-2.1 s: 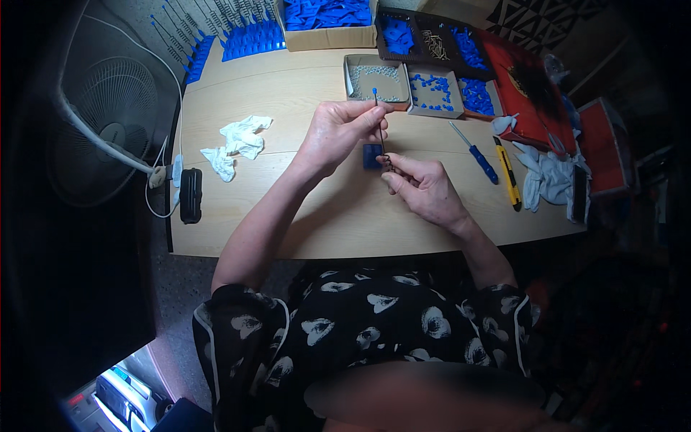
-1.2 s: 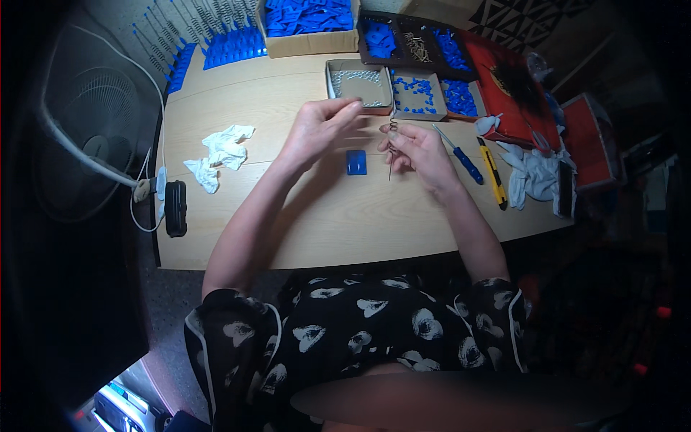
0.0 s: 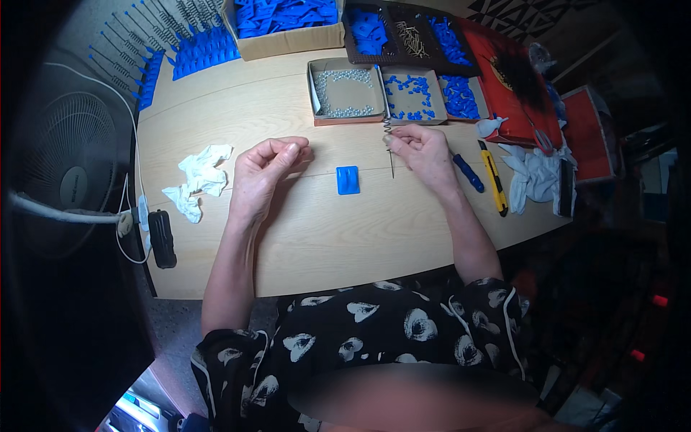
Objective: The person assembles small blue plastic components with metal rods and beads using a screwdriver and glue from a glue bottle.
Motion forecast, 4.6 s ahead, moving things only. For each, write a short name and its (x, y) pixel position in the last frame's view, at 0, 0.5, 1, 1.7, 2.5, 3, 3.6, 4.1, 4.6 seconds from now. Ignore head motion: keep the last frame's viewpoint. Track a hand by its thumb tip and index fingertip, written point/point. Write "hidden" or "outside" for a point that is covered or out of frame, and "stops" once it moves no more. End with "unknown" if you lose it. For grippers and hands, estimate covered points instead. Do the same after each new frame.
square blue plastic plate: (348, 180) (348, 180) (348, 180) (348, 180) (349, 181) (323, 161) (320, 144) (326, 150) (329, 153)
narrow blue plastic lever: hidden hidden hidden hidden hidden hidden (414, 73) (343, 157) (340, 167)
left hand: (292, 145)/(301, 150) (288, 144)/(300, 159) (288, 143)/(294, 155) (271, 134)/(290, 148) (348, 201)/(344, 166) (329, 176)/(322, 149) (315, 155)/(311, 131) (326, 162)/(319, 136) (330, 165)/(324, 139)
right hand: (389, 137)/(389, 133) (393, 140)/(384, 137) (395, 136)/(391, 134) (413, 122)/(417, 147) (422, 110)/(422, 111) (446, 46)/(446, 39) (417, 83)/(415, 75) (352, 168)/(351, 154) (346, 178)/(346, 167)

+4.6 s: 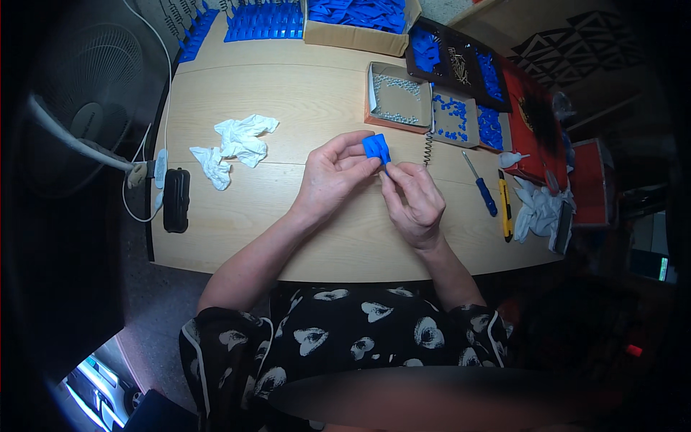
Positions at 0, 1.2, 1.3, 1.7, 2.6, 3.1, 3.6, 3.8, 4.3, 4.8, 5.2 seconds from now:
square blue plastic plate: (376, 149) (375, 152) (372, 152) (374, 154) (347, 154) (368, 148) (368, 147) (369, 149) (375, 149) (359, 133) (360, 136)
narrow blue plastic lever: (384, 164) (379, 169) (377, 169) (373, 172) (343, 171) (364, 163) (366, 163) (367, 166) (373, 165) (359, 150) (362, 153)
small brass screw: hidden hidden hidden hidden hidden hidden hidden (459, 63) (444, 92) hidden hidden
left hand: (376, 160)/(372, 135) (373, 158)/(371, 138) (371, 159)/(369, 139) (370, 159)/(370, 140) (348, 155)/(347, 135) (365, 150)/(363, 132) (364, 151)/(365, 133) (366, 152)/(367, 136) (370, 151)/(372, 138) (354, 135)/(355, 121) (357, 138)/(356, 124)
right hand: (387, 176)/(392, 165) (378, 180)/(387, 168) (381, 181)/(391, 167) (474, 75)/(474, 66) (446, 57)/(446, 54) (448, 64)/(446, 63) (451, 68)/(449, 60) (459, 63)/(459, 60) (449, 97)/(441, 87) (466, 61)/(470, 53) (401, 107)/(404, 105)

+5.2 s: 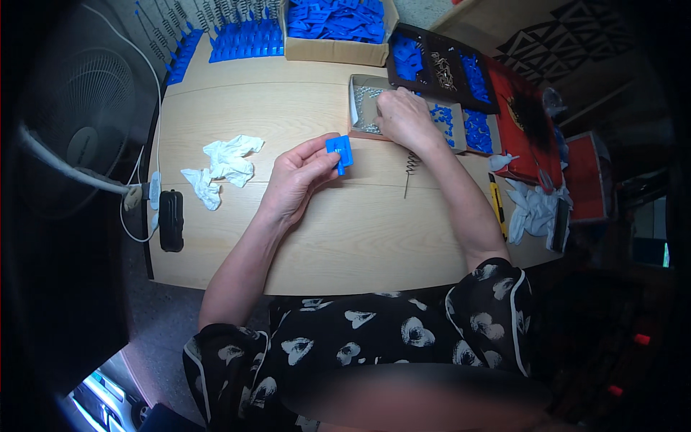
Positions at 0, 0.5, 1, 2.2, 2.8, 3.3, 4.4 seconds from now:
square blue plastic plate: (339, 151) (339, 150) (353, 162) (358, 169) (360, 174) (361, 171) (372, 160)
narrow blue plastic lever: (341, 168) (340, 168) (351, 182) (356, 187) (355, 193) (359, 189) (369, 175)
left hand: (334, 154)/(336, 139) (333, 153)/(337, 137) (346, 168)/(352, 142) (355, 176)/(357, 151) (356, 182)/(359, 154) (358, 180)/(360, 151) (366, 184)/(360, 158)
right hand: (382, 117)/(386, 114) (377, 118)/(383, 113) (381, 168)/(375, 161) (382, 174)/(375, 162) (379, 176)/(376, 175) (386, 176)/(378, 170) (394, 166)/(391, 161)

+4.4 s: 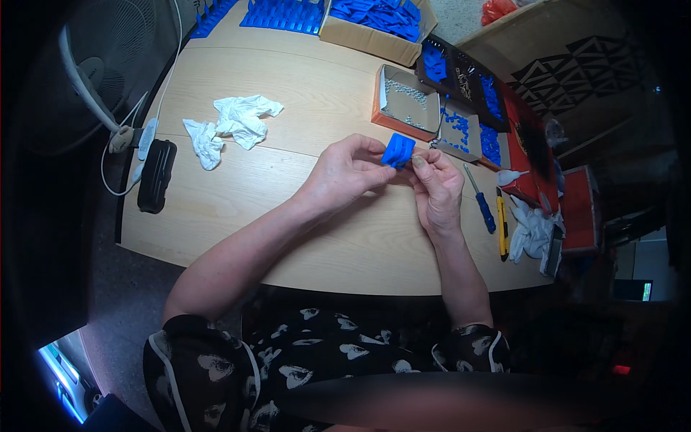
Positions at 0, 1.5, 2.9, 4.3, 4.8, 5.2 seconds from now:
left hand: (390, 172)/(384, 147) (388, 167)/(389, 149) (389, 165)/(388, 145) (393, 166)/(400, 139) stops

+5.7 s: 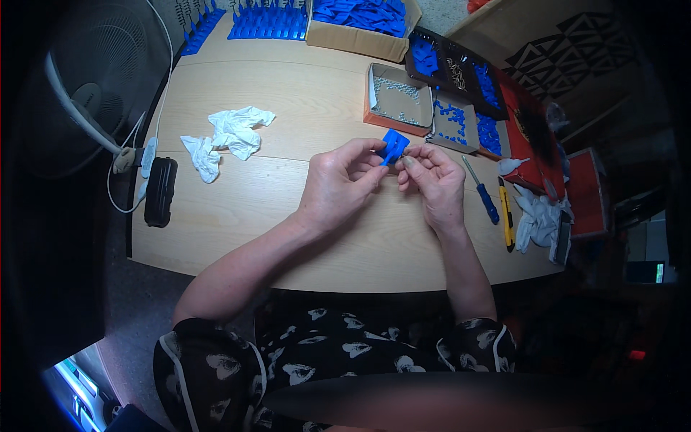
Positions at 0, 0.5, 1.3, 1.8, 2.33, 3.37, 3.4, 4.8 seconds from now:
right hand: (409, 158)/(405, 150) (411, 159)/(408, 149) (409, 165)/(409, 157) (408, 166)/(409, 158) (407, 167)/(408, 160) (408, 170)/(409, 164) (407, 170)/(409, 163) (413, 158)/(408, 153)

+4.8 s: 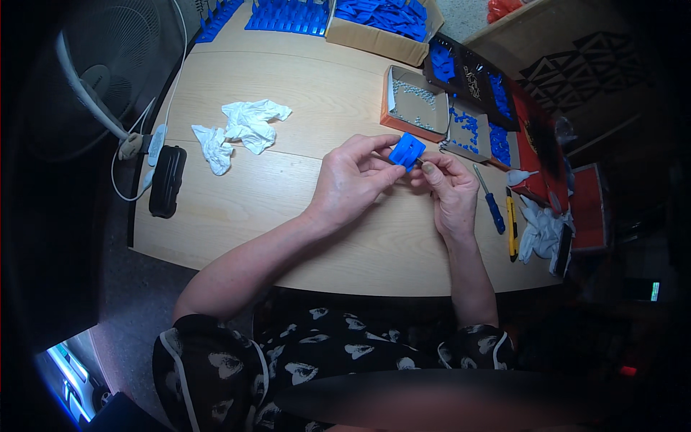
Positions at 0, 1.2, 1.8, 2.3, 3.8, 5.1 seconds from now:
square blue plastic plate: (407, 151) (408, 154) (412, 155) (409, 158) (450, 138) (435, 142)
narrow blue plastic lever: (409, 166) (403, 173) (408, 175) (404, 177) (441, 156) (424, 158)
left hand: (398, 171)/(397, 140) (399, 165)/(398, 145) (403, 169)/(400, 148) (400, 170)/(399, 149) (438, 139)/(440, 130) (422, 149)/(427, 136)
right hand: (427, 163)/(422, 158) (423, 167)/(421, 160) (428, 167)/(425, 159) (424, 168)/(423, 163) (459, 152)/(459, 146) (442, 152)/(443, 148)

